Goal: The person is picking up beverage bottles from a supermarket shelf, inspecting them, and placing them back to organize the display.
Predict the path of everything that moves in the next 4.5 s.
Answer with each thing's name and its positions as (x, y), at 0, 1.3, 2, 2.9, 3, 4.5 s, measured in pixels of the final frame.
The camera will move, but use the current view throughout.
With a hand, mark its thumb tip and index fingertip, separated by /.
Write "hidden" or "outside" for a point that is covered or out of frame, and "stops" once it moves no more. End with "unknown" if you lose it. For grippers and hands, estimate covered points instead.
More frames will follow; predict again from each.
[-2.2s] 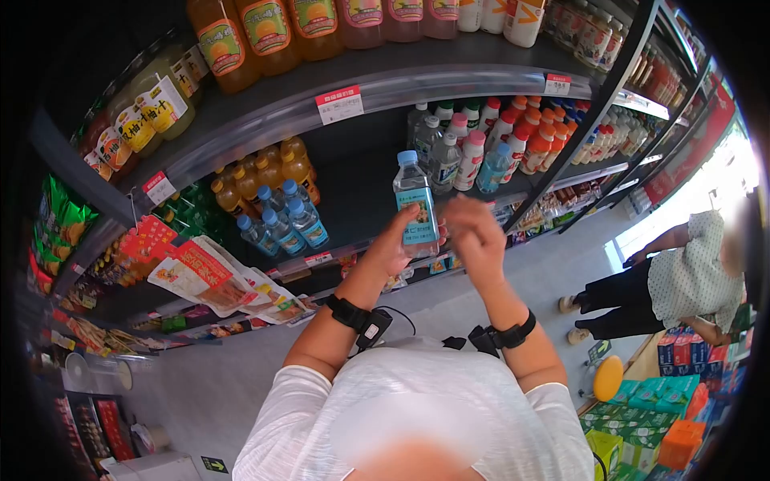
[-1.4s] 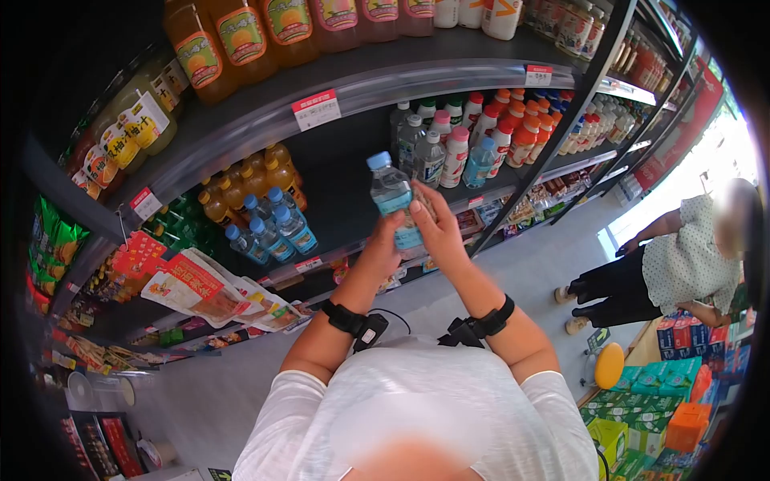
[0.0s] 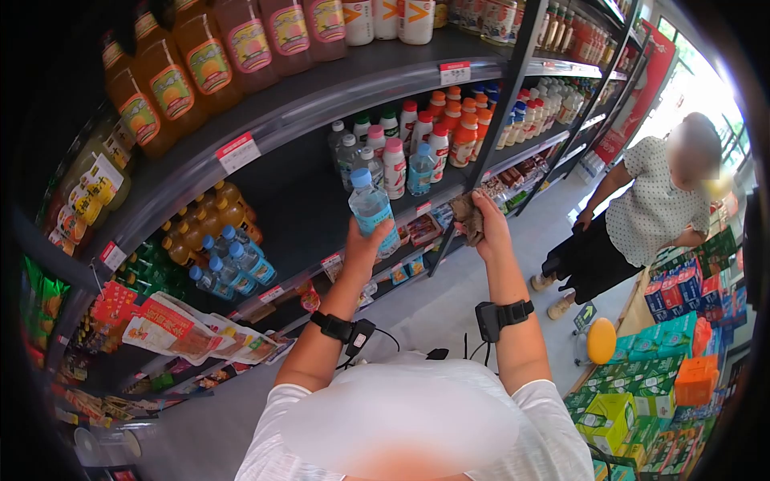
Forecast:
clear water bottle with blue cap and label: (373, 214) (423, 229) (400, 235) (374, 268) (370, 267) (387, 259)
brown wiping cloth: (467, 218) (445, 266) (438, 267) (392, 281) (390, 279) (420, 273)
left hand: (389, 222)/(376, 207) (450, 238)/(424, 217) (417, 256)/(399, 228) (375, 277)/(382, 258) (376, 279)/(378, 257) (403, 266)/(378, 237)
right hand: (476, 194)/(473, 187) (448, 230)/(426, 235) (444, 239)/(429, 247) (394, 246)/(381, 236) (392, 247)/(378, 238) (420, 241)/(397, 249)

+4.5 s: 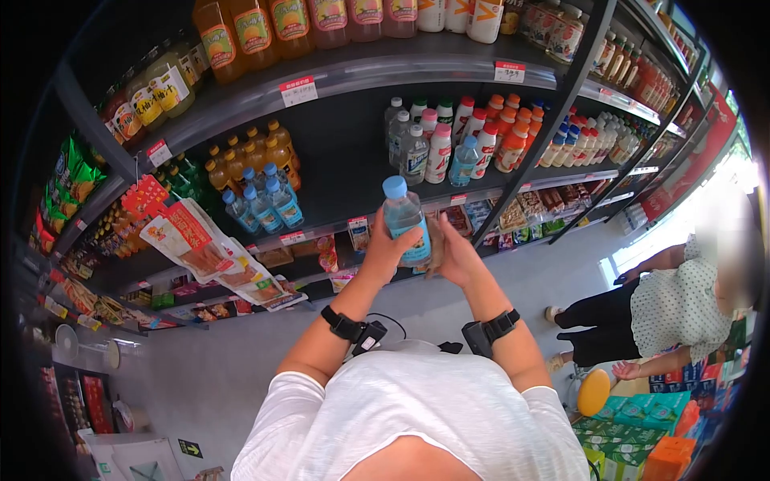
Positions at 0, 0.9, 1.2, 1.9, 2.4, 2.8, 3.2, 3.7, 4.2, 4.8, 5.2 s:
clear water bottle with blue cap and label: (407, 222) (400, 222) (401, 246) (357, 205) (345, 201) (354, 190) (357, 183) (338, 183) (337, 178) (331, 173) (330, 176)
brown wiping cloth: (434, 247) (417, 217) (426, 245) (378, 257) (368, 251) (366, 243) (367, 230) (380, 201) (378, 208) (380, 220) (370, 212)
left hand: (418, 229)/(404, 201) (421, 236)/(400, 206) (412, 248)/(414, 226) (369, 213)/(360, 190) (361, 217)/(350, 190) (364, 217)/(364, 198) (367, 223)/(356, 193) (359, 199)/(345, 183) (355, 193)/(339, 179) (344, 186)/(324, 171) (342, 203)/(320, 185)
right hand: (442, 216)/(419, 218) (404, 221)/(421, 185) (408, 213)/(405, 190) (398, 213)/(364, 218) (380, 207)/(358, 214) (385, 204)/(360, 203) (387, 193)/(362, 195) (385, 176)/(376, 182) (378, 184)/(372, 190) (374, 200)/(374, 205) (356, 200)/(358, 185)

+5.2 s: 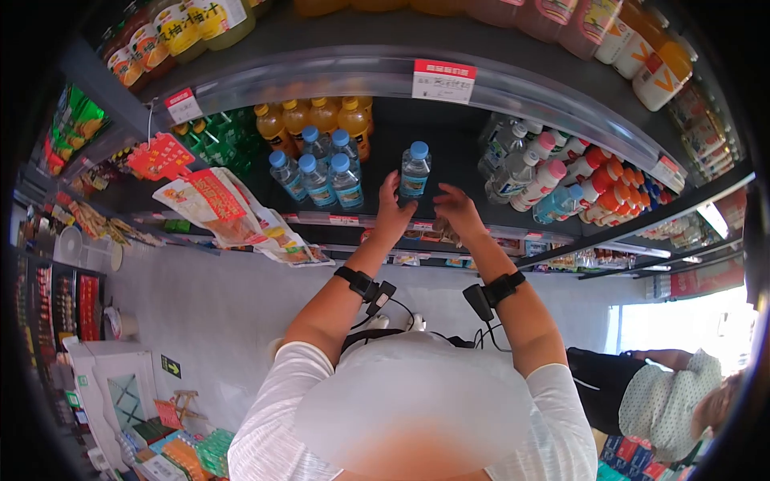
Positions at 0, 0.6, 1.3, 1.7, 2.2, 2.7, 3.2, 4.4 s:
clear water bottle with blue cap and label: (415, 172) (405, 159) (392, 126) (389, 118) (388, 111) (388, 117) stops
clear water bottle with blue cap and label: (345, 182) (345, 182) (345, 182) (345, 182) (345, 182) (345, 182) (350, 185) (398, 249)
brown wiping cloth: (444, 225) (412, 186) hidden hidden hidden hidden hidden (419, 245)
left hand: (415, 203)/(396, 172) (404, 192)/(388, 161) (395, 160)/(379, 132) (395, 156)/(379, 128) (398, 153)/(381, 124) (383, 209)/(374, 185) (352, 229)/(335, 207) (397, 284)/(410, 256)
right hand: (434, 207)/(439, 186) (401, 173)/(416, 153) (388, 145)/(406, 127) (385, 137)/(398, 124) (385, 130)/(398, 117) (357, 177)/(358, 161) (341, 180)/(355, 163) (395, 227)/(398, 186)

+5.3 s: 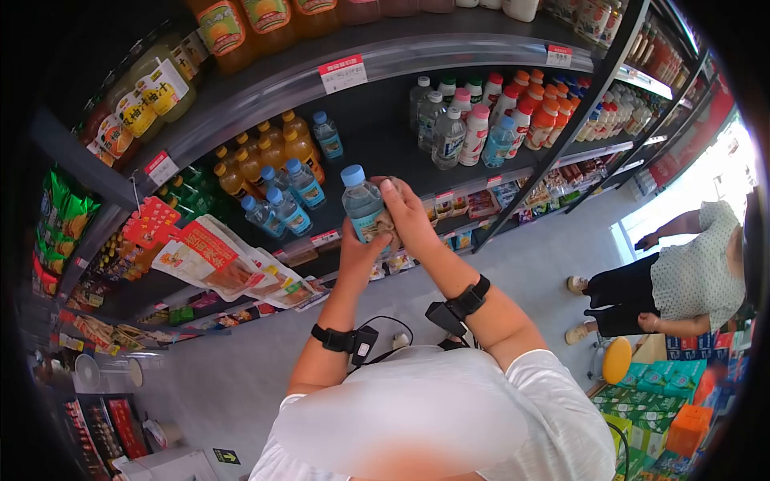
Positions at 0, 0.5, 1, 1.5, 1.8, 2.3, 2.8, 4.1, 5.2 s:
clear water bottle with blue cap and label: (367, 212) (372, 221) (352, 169) (321, 117) (333, 114) (424, 210) (418, 236) (372, 230) (346, 177)
brown wiping cloth: (385, 221) (399, 260) (466, 126) (532, 2) hidden (458, 210) (444, 229) (409, 234) (379, 204)
left hand: (388, 231)/(366, 209) (397, 238)/(361, 204) (388, 197)/(349, 161) (359, 137)/(315, 108) (371, 137)/(327, 105) (439, 242)/(426, 209) (428, 260)/(421, 229) (388, 251)/(362, 224) (353, 201)/(326, 179)
right hand: (388, 182)/(375, 183) (391, 211)/(380, 219) (449, 96)/(477, 58) outside unknown

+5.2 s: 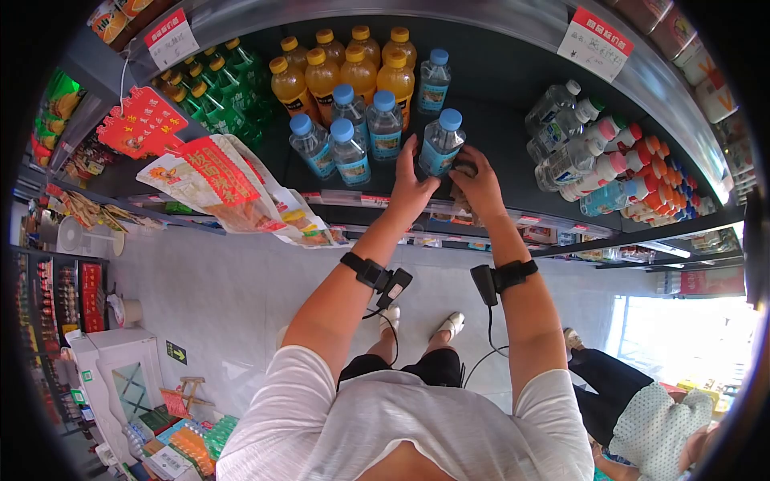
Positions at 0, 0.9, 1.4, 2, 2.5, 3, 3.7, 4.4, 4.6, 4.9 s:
clear water bottle with blue cap and label: (440, 144) (441, 119) (436, 102) stops
clear water bottle with blue cap and label: (385, 126) (385, 126) (385, 126) (385, 126) (385, 126) (408, 155) (457, 263) (465, 251) (482, 262) (471, 229)
brown wiping cloth: (462, 196) hidden hidden hidden hidden hidden hidden (503, 274) (503, 281) (502, 290)
left hand: (436, 178)/(413, 135) (435, 161)/(421, 123) (433, 151)/(418, 113) (431, 143)/(418, 106) (417, 192)/(408, 158) (400, 210)/(370, 166) (475, 300)/(464, 245) (485, 299)/(478, 247) (496, 298)/(494, 251) (476, 256)/(499, 246)
right hand: (454, 172)/(466, 147) (441, 147)/(456, 126) (435, 133)/(451, 114) (436, 126)/(449, 107) (394, 117)/(408, 105) (406, 151)/(425, 128) (479, 237)/(481, 226) (497, 272)/(518, 246) (526, 271)/(540, 242) (529, 269)/(517, 247)

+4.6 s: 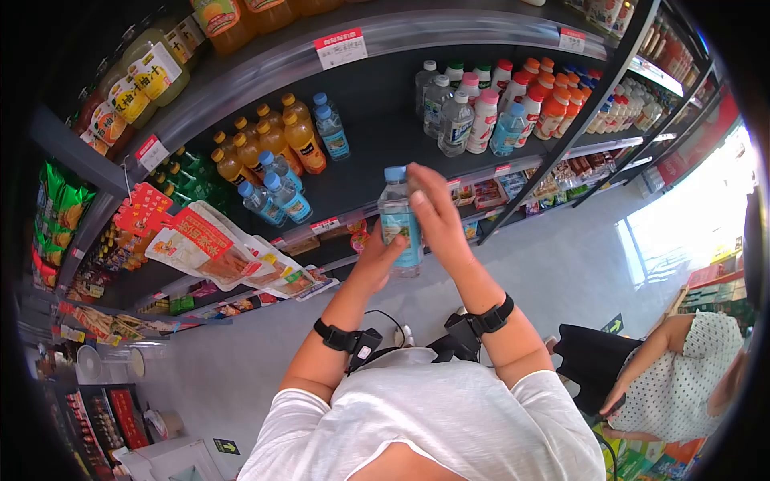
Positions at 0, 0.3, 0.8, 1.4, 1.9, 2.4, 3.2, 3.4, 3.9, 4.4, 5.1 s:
clear water bottle with blue cap and label: (401, 222) (378, 203) (413, 219) (411, 206) (410, 230) (372, 207) (377, 154) (379, 154) (377, 154) (368, 133) (354, 112)
brown wiping cloth: (410, 223) (424, 235) (432, 256) (449, 199) (427, 217) (419, 223) hidden hidden hidden hidden hidden
left hand: (402, 232)/(400, 209) (364, 207)/(393, 200) (439, 248)/(418, 203) (434, 226)/(404, 197) (420, 251)/(406, 218) (383, 220)/(361, 196) (390, 161)/(361, 144) (390, 160)/(363, 144) (378, 190)/(357, 168) (375, 169)/(353, 148) (367, 145)/(347, 129)
right hand: (410, 202)/(411, 178) (434, 208)/(419, 198) (432, 214)/(415, 210) (448, 202)/(458, 171) (420, 181)/(408, 171) (412, 191)/(401, 196) (383, 174)/(384, 152) (385, 170)/(385, 151) (387, 177)/(389, 159) (374, 154)/(380, 145) (362, 135)/(367, 125)

